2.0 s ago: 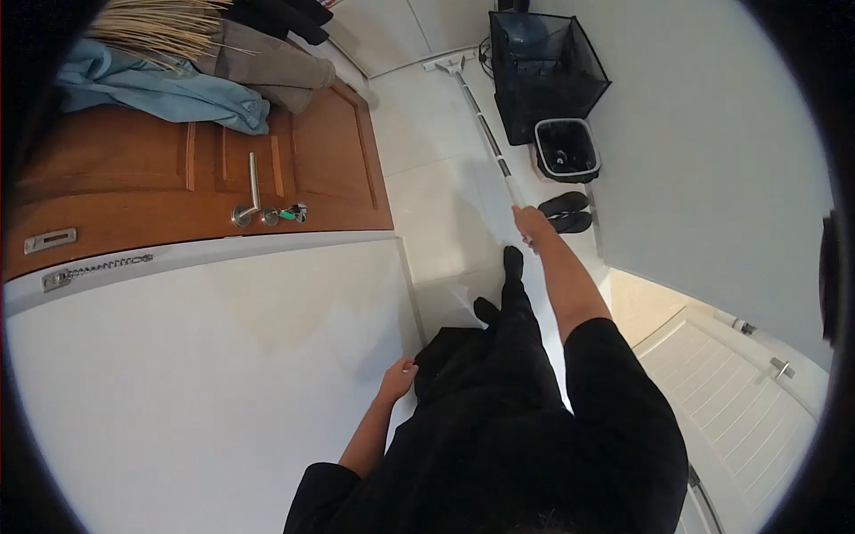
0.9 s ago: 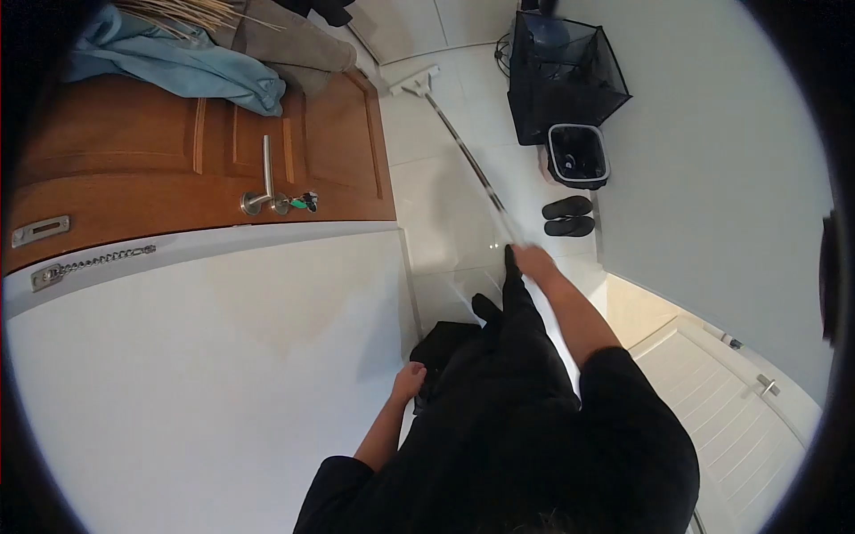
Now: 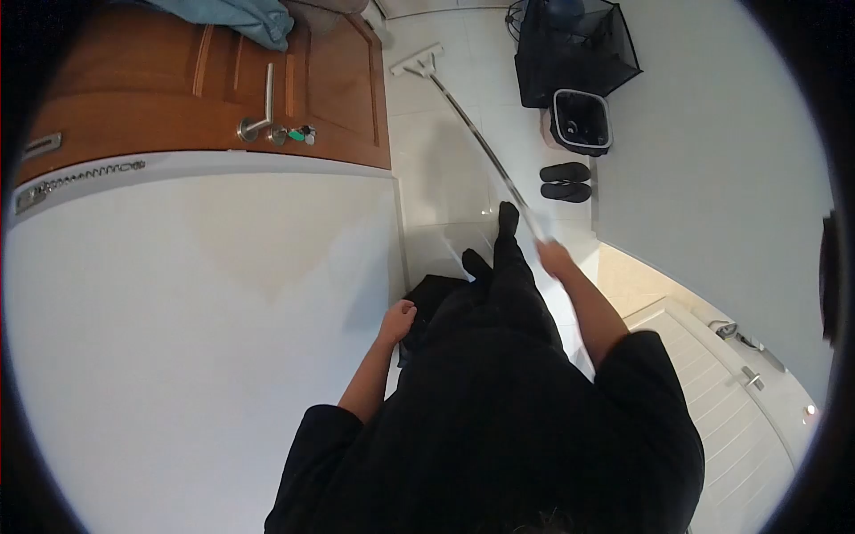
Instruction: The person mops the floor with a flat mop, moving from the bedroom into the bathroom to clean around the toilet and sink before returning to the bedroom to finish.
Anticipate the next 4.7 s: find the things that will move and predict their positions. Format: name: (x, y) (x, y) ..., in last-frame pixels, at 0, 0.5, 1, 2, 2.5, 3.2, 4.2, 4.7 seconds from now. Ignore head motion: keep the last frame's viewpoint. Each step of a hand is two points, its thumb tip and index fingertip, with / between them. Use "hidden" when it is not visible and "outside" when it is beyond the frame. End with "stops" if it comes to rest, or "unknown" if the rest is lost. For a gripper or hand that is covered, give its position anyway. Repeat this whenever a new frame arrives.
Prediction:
flat mop with metal pole and white grip: (480, 139) (529, 243) (529, 237) (546, 291) (575, 295) (648, 302) (663, 275) (650, 295)
left hand: (413, 309)/(411, 307) (435, 333)/(432, 329) (465, 378)/(461, 373) (489, 377)/(484, 373) (508, 393)/(506, 393) (589, 387)/(583, 384) (661, 365)/(657, 364) (672, 369)/(666, 368)
right hand: (537, 250)/(538, 247) (588, 368)/(599, 373) (577, 320)/(588, 322) (613, 375)/(624, 373) (671, 353)/(683, 346) (737, 344)/(744, 336) (752, 264)/(754, 255) (723, 283)/(728, 271)

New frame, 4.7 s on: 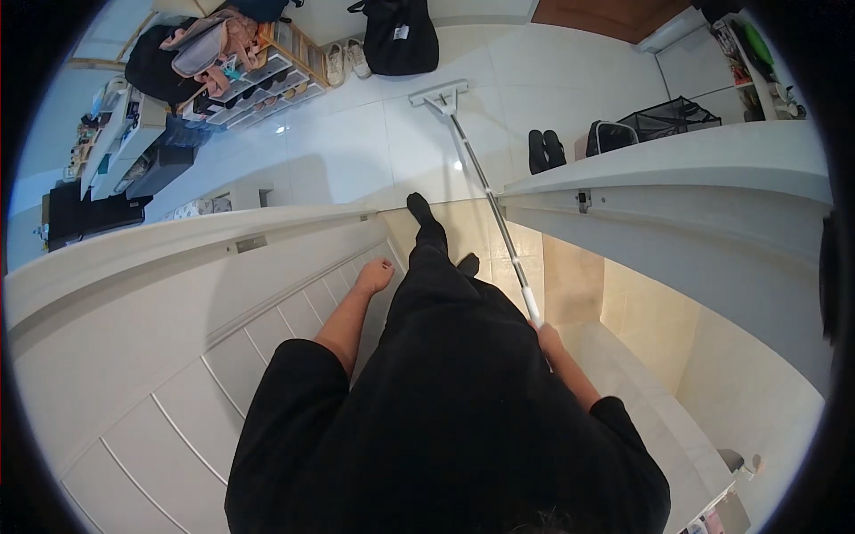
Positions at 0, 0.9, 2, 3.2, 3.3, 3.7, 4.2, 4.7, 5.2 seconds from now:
flat mop with metal pole and white grip: (490, 198) (450, 182) (422, 200) (504, 276) (505, 275) (495, 181) (497, 252) (494, 101) (493, 138)
left hand: (392, 269)/(388, 266) (397, 275)/(394, 273) (392, 286)/(390, 284) (383, 294)/(380, 292) (380, 293)/(378, 291) (381, 277)/(378, 276) (411, 213)/(408, 213) (426, 191)/(424, 192) (379, 205)/(376, 208)
right hand: (529, 320)/(540, 333) (513, 292)/(526, 304) (521, 274)/(539, 276) (553, 421)/(562, 430) (547, 431)/(557, 442) (527, 299)/(536, 318) (514, 401)/(522, 417) (500, 208)/(509, 215) (504, 269)/(514, 277)

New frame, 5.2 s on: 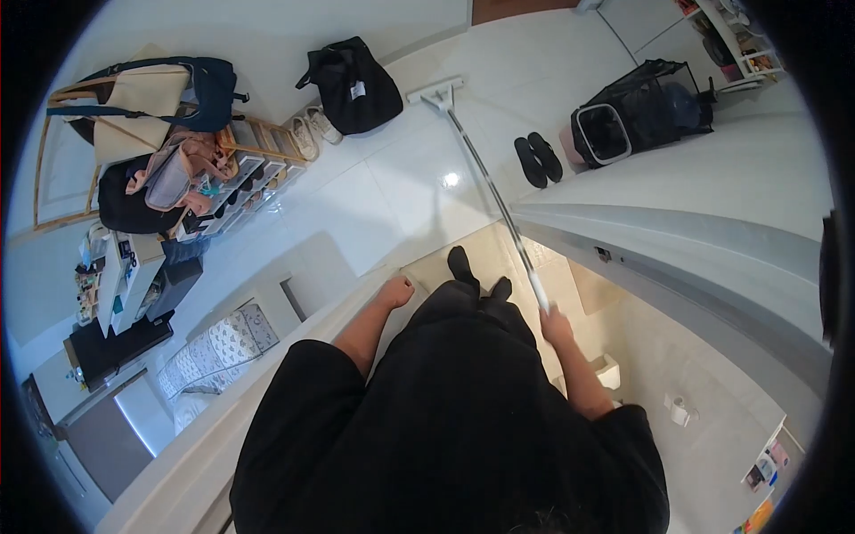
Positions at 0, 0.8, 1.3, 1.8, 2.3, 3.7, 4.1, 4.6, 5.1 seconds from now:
flat mop with metal pole and white grip: (493, 186) (472, 168) (546, 325) (571, 386) (466, 333) (554, 335) (572, 380) (415, 287) (354, 232)
left hand: (411, 288)/(408, 289) (518, 214)/(511, 193) (580, 333)/(571, 332) (608, 371)/(603, 375) (483, 300)/(481, 312) (581, 333)/(569, 338) (605, 374)/(596, 377) (474, 295)/(470, 299) (410, 234)/(412, 239)
right hand: (541, 310)/(551, 311) (530, 330)/(529, 295) (588, 431)/(599, 436) (633, 476)/(643, 476) (540, 380)/(547, 379) (618, 426)/(624, 429) (641, 474)/(650, 470) (521, 387)/(527, 389) (449, 292)/(449, 288)

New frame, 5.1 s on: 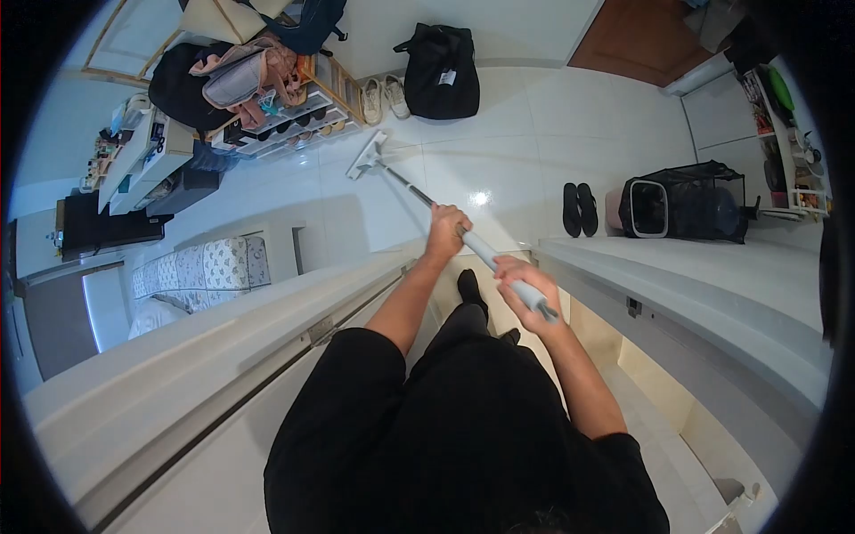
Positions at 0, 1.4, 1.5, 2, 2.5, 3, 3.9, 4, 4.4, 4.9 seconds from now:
flat mop with metal pole and white grip: (423, 198) (567, 294) (581, 322) (614, 408) (686, 472) (710, 503) outside outside outside outside
left hand: (465, 224)/(466, 230) (595, 353)/(588, 348) (606, 376)/(599, 371) (629, 441)/(625, 434) (651, 491)/(655, 486) (659, 519)/(665, 514) outside outside outside outside
right hand: (505, 286)/(509, 283) (642, 430)/(651, 433) (657, 456)/(664, 454) (689, 495)/(695, 502) outside unknown

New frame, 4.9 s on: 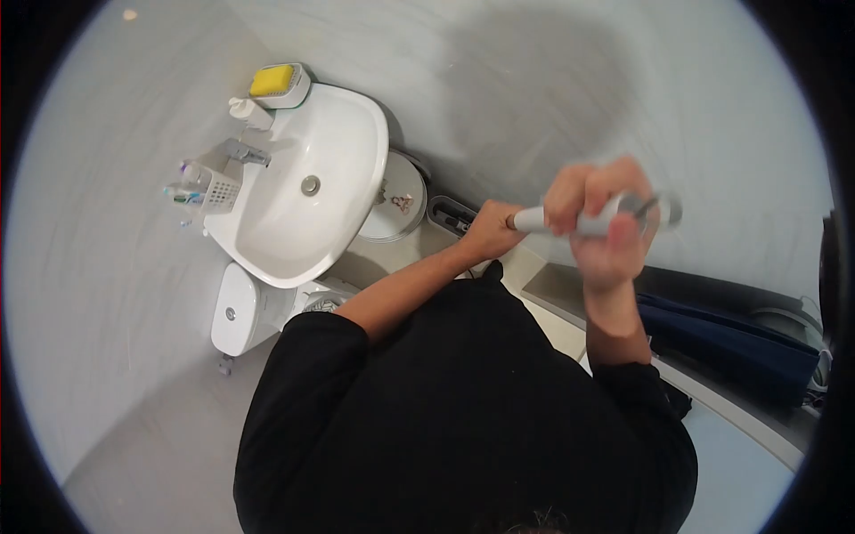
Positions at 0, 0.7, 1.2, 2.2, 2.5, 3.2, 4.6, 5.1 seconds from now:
flat mop with metal pole and white grip: (513, 222) (538, 208) (545, 208) (679, 172) (656, 183) (588, 183) (524, 176) (542, 178)
left hand: (526, 222)/(522, 217) (547, 226)/(538, 222) (542, 230)/(535, 224) (689, 188)/(647, 184) (671, 201)/(641, 193) (584, 197)/(582, 197) (631, 222)/(621, 210) (557, 204)/(547, 202)
right hand: (615, 202)/(586, 200) (668, 175)/(625, 181) (688, 196)/(640, 196) unknown

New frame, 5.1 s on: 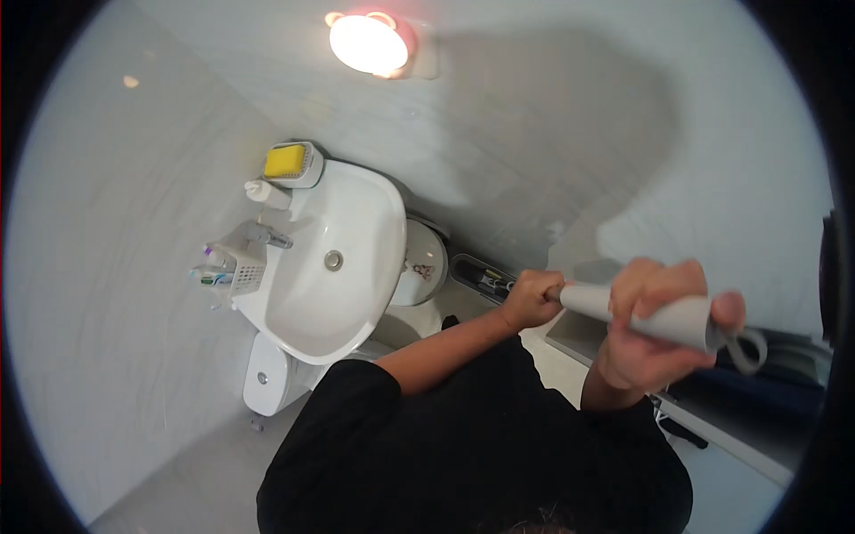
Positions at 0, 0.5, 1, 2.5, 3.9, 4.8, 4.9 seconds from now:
flat mop with metal pole and white grip: (550, 294) (601, 303) (675, 453) (735, 440) (808, 243) (784, 122) (782, 116)
left hand: (568, 290)/(558, 290) (599, 306)/(588, 294) (628, 453)/(658, 429) (725, 451)/(723, 449) (807, 250)/(806, 253) (787, 130)/(786, 132) (784, 124)/(784, 125)
right hand: (711, 383)/(727, 292) (776, 322)/(724, 276) unknown

